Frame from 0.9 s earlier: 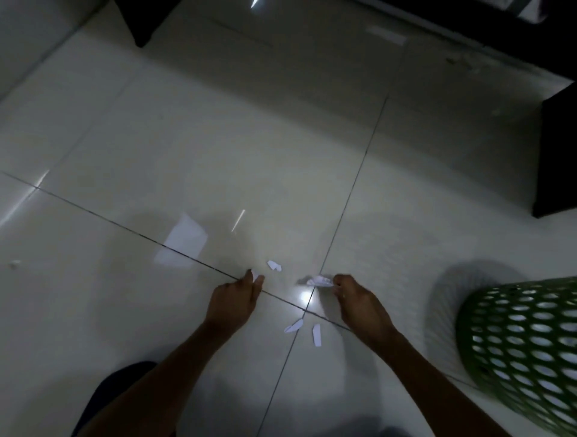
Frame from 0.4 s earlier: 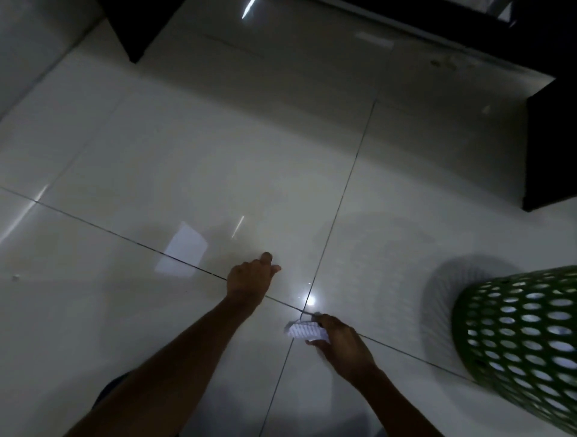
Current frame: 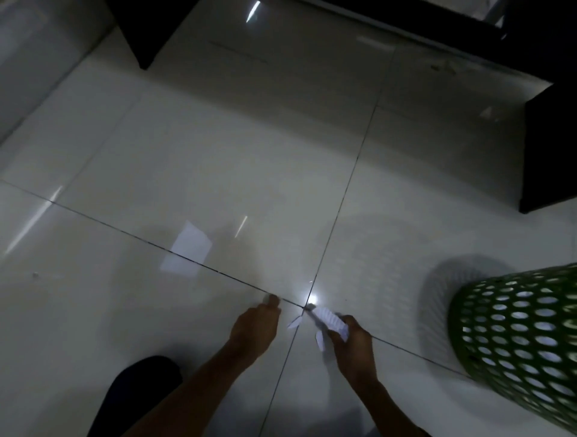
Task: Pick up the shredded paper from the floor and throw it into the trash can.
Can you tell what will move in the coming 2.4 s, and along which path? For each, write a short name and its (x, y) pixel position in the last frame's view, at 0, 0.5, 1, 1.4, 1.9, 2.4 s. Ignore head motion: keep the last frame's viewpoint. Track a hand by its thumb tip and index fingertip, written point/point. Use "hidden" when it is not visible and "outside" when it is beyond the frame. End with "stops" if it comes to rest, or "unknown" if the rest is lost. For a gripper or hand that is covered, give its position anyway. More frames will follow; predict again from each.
large lined white paper piece: (330, 321) (313, 331) (386, 287) outside outside outside
left hand: (277, 305)/(272, 289) (291, 327)/(284, 315) (334, 279)/(324, 277) outside/(554, 274) outside outside
right hand: (328, 328)/(333, 320) (311, 336)/(317, 333) (384, 305)/(387, 307) outside outside outside

